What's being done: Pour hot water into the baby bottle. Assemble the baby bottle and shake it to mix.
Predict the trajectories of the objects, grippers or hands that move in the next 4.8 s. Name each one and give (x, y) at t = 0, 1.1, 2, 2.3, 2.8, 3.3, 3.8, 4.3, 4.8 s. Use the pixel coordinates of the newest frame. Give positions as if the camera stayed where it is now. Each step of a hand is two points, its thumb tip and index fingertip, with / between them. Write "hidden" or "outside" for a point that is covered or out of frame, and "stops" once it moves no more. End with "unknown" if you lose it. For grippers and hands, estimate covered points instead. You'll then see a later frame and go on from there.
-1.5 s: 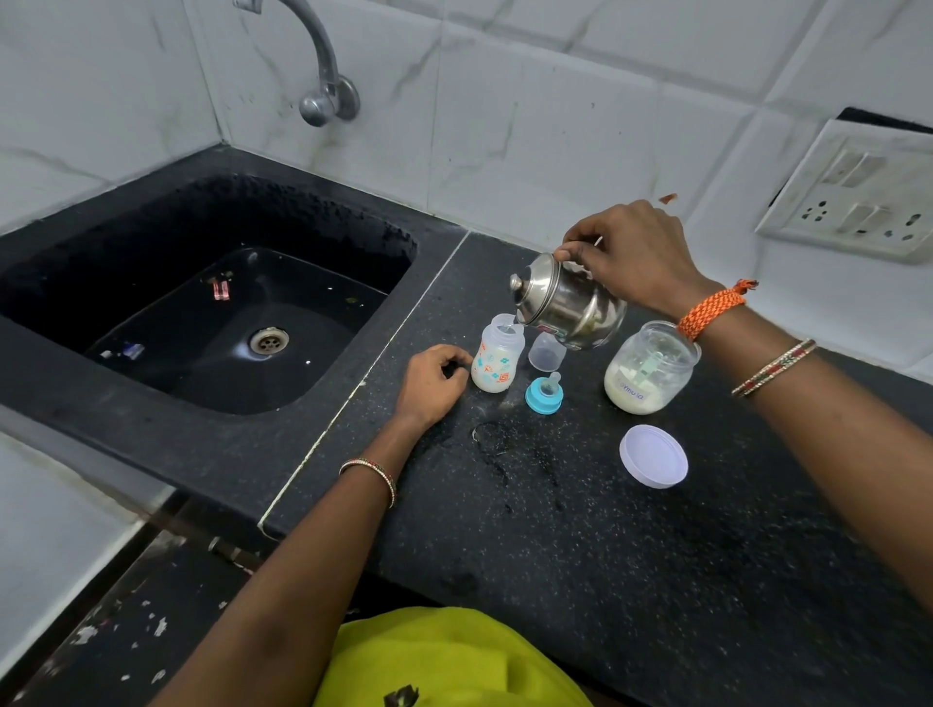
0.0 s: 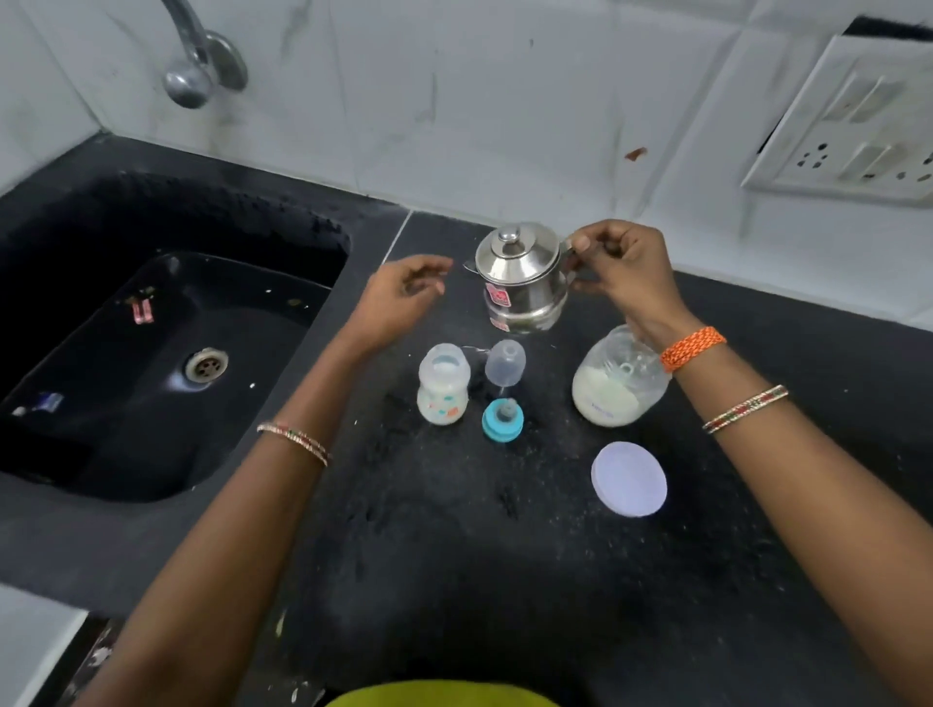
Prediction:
small steel kettle: (520, 278) (511, 249) stops
patterned baby bottle: (443, 385) (443, 385) (444, 389) (444, 397) (445, 394) (445, 396) (445, 397) (446, 361) (484, 365)
teal bottle ring with nipple: (503, 420) (503, 420) (471, 356) (441, 363) (445, 363) (437, 366) (439, 368) (438, 279) (497, 270)
left hand: (440, 287)/(451, 268) (416, 284)/(419, 239) (454, 421)/(442, 370) (450, 421)/(440, 375) (448, 419)/(438, 375) (446, 420)/(436, 374) (454, 421)/(439, 378) (445, 378)/(466, 335) (505, 334)/(529, 337)
right hand: (572, 239)/(568, 245) (577, 238)/(563, 226) (469, 380)/(466, 331) (440, 381)/(437, 338) (450, 394)/(422, 350) (432, 389)/(434, 349) (434, 379)/(439, 348) (464, 288)/(449, 266) (475, 265)/(445, 277)

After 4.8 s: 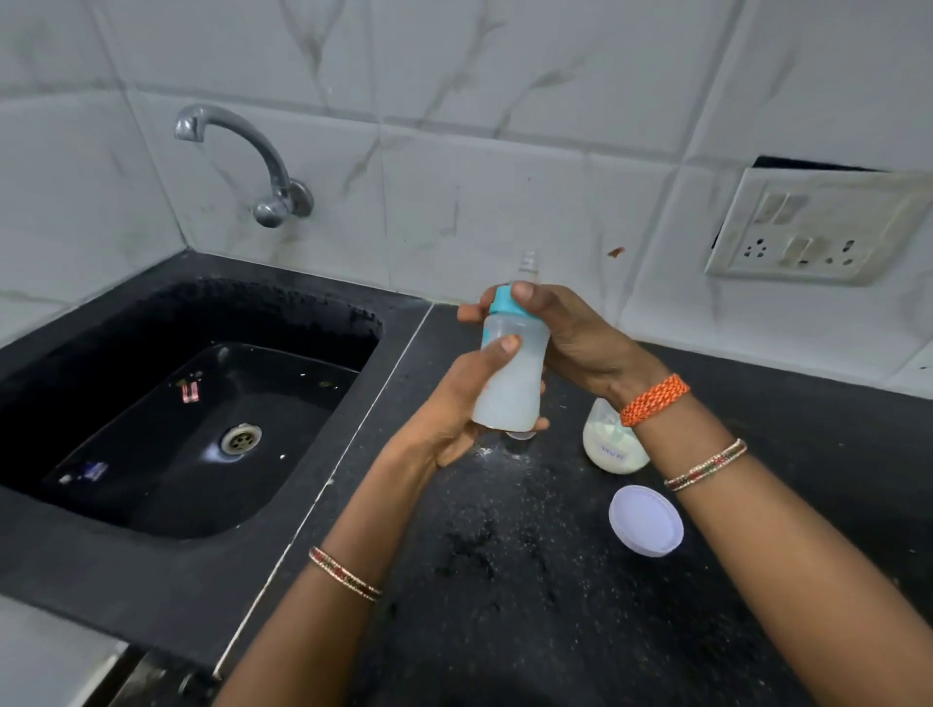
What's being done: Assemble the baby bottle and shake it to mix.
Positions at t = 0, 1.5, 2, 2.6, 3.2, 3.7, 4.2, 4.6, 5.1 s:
patterned baby bottle: (510, 373) (455, 430) (454, 437) (452, 435) (487, 404) (556, 408) (549, 394) (563, 348) (574, 365)
teal bottle ring with nipple: (518, 300) (457, 402) (456, 412) (454, 410) (506, 369) (597, 369) (585, 355) (619, 301) (623, 294)
clear bottle cap: (520, 433) (515, 422) (459, 394) (457, 390) (512, 349) (599, 348) (591, 327) (630, 270) (630, 260)
left hand: (527, 340)/(543, 356) (482, 428)/(443, 409) (475, 436)/(440, 406) (459, 431)/(450, 423) (520, 418)/(489, 411) (601, 434)/(575, 380) (598, 411)/(565, 365) (597, 375)/(499, 275) (575, 358)/(574, 321)
right hand: (505, 287)/(480, 307) (504, 433)/(514, 401) (445, 407)/(447, 373) (436, 412)/(447, 368) (481, 390)/(512, 331) (565, 332)/(548, 352) (567, 269)/(555, 277) (550, 319)/(662, 217) (594, 345)/(622, 221)

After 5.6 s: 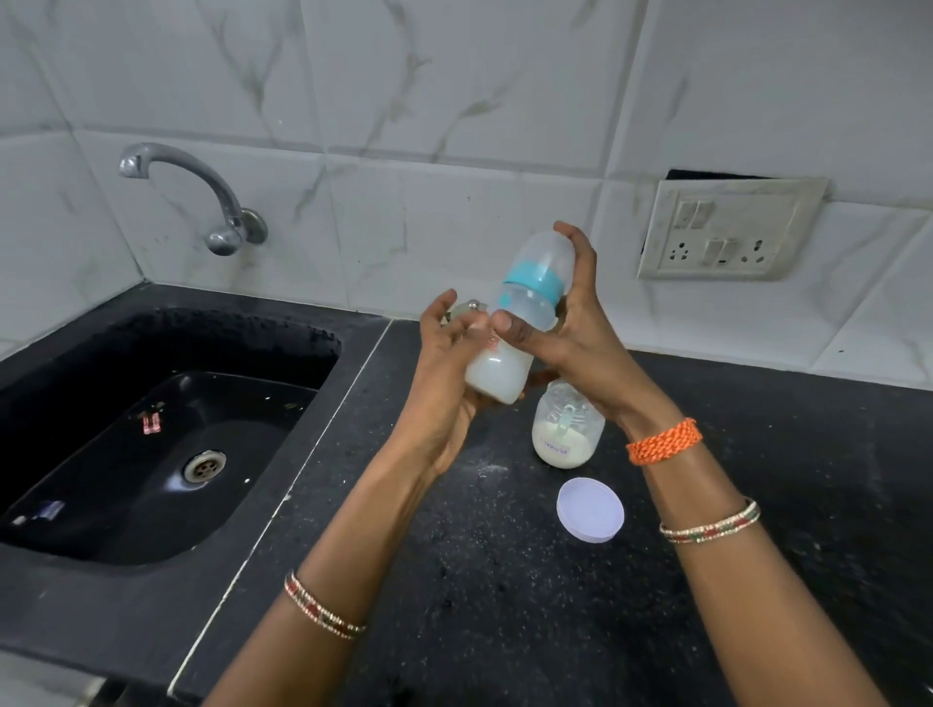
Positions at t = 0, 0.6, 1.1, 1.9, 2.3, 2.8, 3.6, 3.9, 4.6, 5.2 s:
patterned baby bottle: (509, 350) (531, 291) (558, 289) (611, 294) (541, 324) (583, 252) (614, 274) (593, 281) (480, 392) (505, 338)
teal bottle ring with nipple: (535, 283) (606, 263) (625, 278) (671, 319) (608, 308) (663, 257) (694, 267) (664, 298) (491, 344) (553, 309)
clear bottle cap: (547, 254) (641, 251) (658, 273) (644, 293) (637, 302) (696, 264) (728, 266) (690, 305) (498, 320) (580, 299)
left hand: (481, 308)/(459, 291) (379, 325)/(417, 326) (429, 330)/(478, 362) (454, 328)/(462, 313) (436, 365)/(450, 355) (440, 364)/(453, 354) (437, 354)/(454, 342) (443, 345)/(461, 338) (471, 393)/(479, 383) (437, 364)/(452, 351)
right hand: (494, 317)/(551, 226) (555, 255)/(640, 226) (576, 269)/(649, 254) (632, 293)/(651, 301) (566, 305)/(627, 294) (583, 244)/(671, 243) (645, 259)/(715, 263) (611, 282)/(670, 289) (458, 377)/(507, 296) (510, 313)/(568, 296)

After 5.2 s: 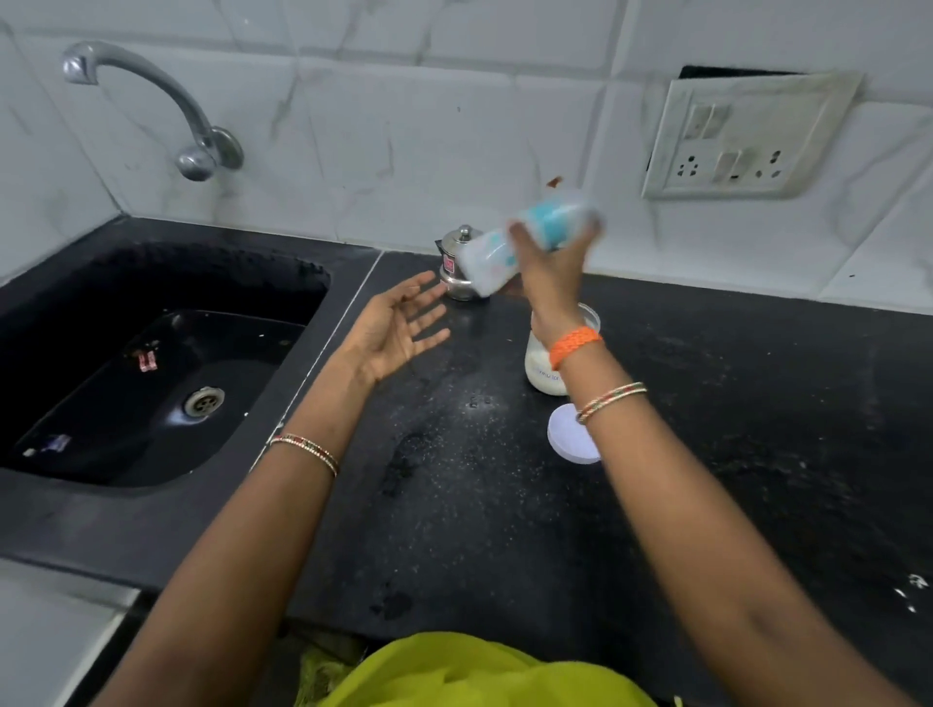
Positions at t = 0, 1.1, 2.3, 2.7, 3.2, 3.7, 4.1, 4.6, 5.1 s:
patterned baby bottle: (494, 259) (481, 254) (477, 276) (483, 260) (510, 242) (466, 308) (487, 269) (457, 309) (451, 336)
teal bottle ring with nipple: (545, 226) (536, 219) (522, 233) (542, 234) (567, 245) (494, 263) (539, 220) (479, 249) (472, 282)
clear bottle cap: (574, 213) (561, 201) (541, 211) (572, 223) (597, 249) (512, 238) (564, 202) (491, 216) (483, 250)
left hand: (423, 289)/(439, 275) (414, 290)/(432, 277) (405, 275)/(420, 276) (404, 288)/(429, 280) (416, 273)/(442, 274) (454, 303)/(477, 299) (392, 265)/(435, 271) (443, 286)/(483, 301) (456, 344)/(470, 319)
right hand: (498, 229)/(562, 212) (491, 238)/(518, 227) (491, 242)/(547, 213) (492, 239)/(569, 207) (520, 231)/(586, 230) (460, 299)/(536, 222) (503, 240)/(587, 202) (456, 295)/(503, 194) (459, 240)/(476, 270)

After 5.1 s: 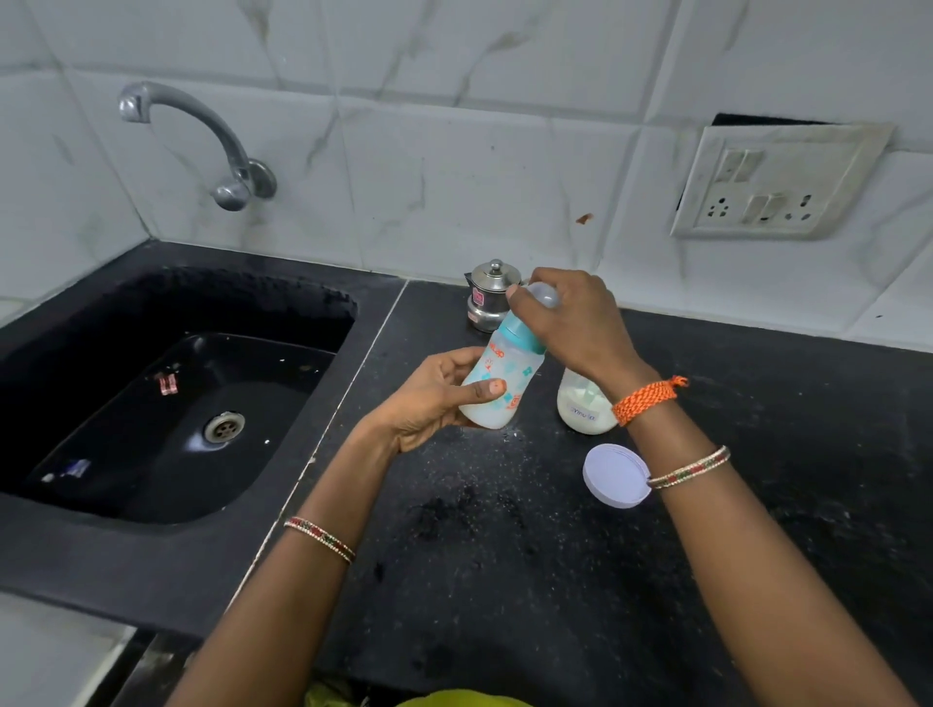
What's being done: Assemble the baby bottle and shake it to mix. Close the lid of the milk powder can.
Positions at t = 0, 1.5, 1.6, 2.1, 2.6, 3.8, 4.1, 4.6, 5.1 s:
patterned baby bottle: (500, 382) (466, 396) (462, 405) stops
teal bottle ring with nipple: (525, 329) (472, 357) (467, 368) stops
clear bottle cap: (538, 299) (475, 333) (469, 347) stops
clear milk powder jar: (590, 395) (590, 395) (590, 395) (590, 395) (590, 395) (604, 393) (604, 395) (605, 374) (578, 298)
round lavender jar lid: (617, 475) (617, 475) (617, 475) (617, 475) (676, 446) (624, 355) (611, 358) (611, 341) (588, 266)
left hand: (507, 391)/(515, 362) (424, 395)/(436, 380) (414, 401)/(427, 386) (485, 437)/(494, 428) (574, 436)/(554, 400) (623, 405)/(577, 352) (625, 406)/(576, 353) (623, 410)/(557, 324) (522, 287)/(531, 261)
right hand: (510, 286)/(528, 317) (456, 391)/(486, 310) (452, 404)/(476, 321) (613, 423)/(617, 426) (653, 458)/(684, 373) (576, 323)/(619, 363) (600, 387)/(569, 348) (585, 363)/(582, 320) (585, 301)/(562, 244)

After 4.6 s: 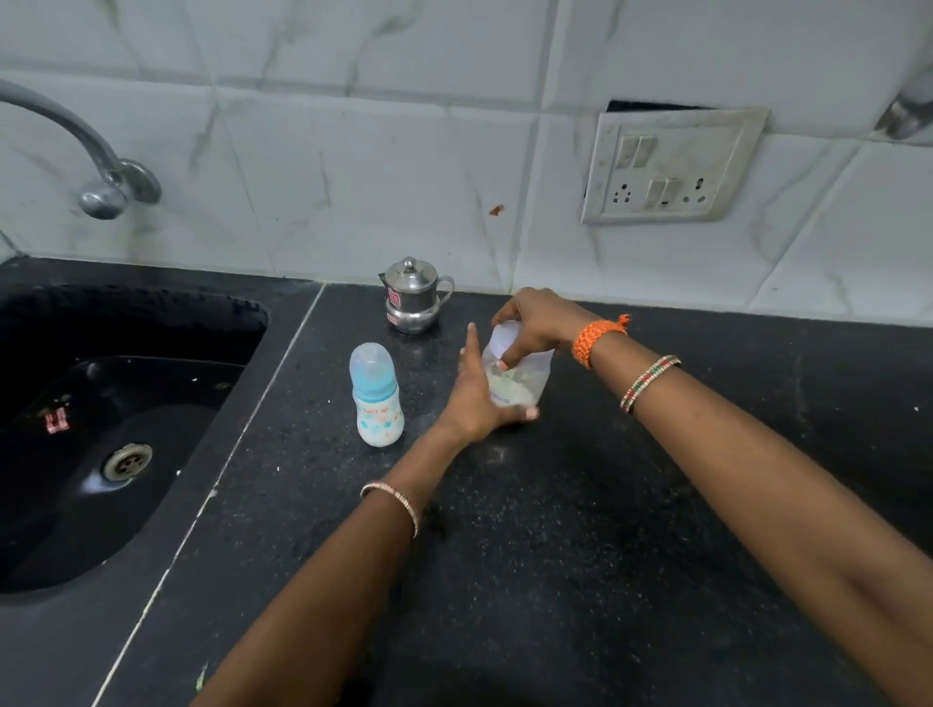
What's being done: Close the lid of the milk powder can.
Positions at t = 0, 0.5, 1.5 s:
clear milk powder jar: (516, 375) (490, 299) (494, 309)
round lavender jar lid: (516, 341) (496, 266) (498, 280)
left hand: (538, 409)/(470, 326) (431, 290)/(440, 262) (359, 417)/(366, 400)
right hand: (498, 364)/(495, 319) (499, 299)/(474, 242) (371, 443)/(387, 401)

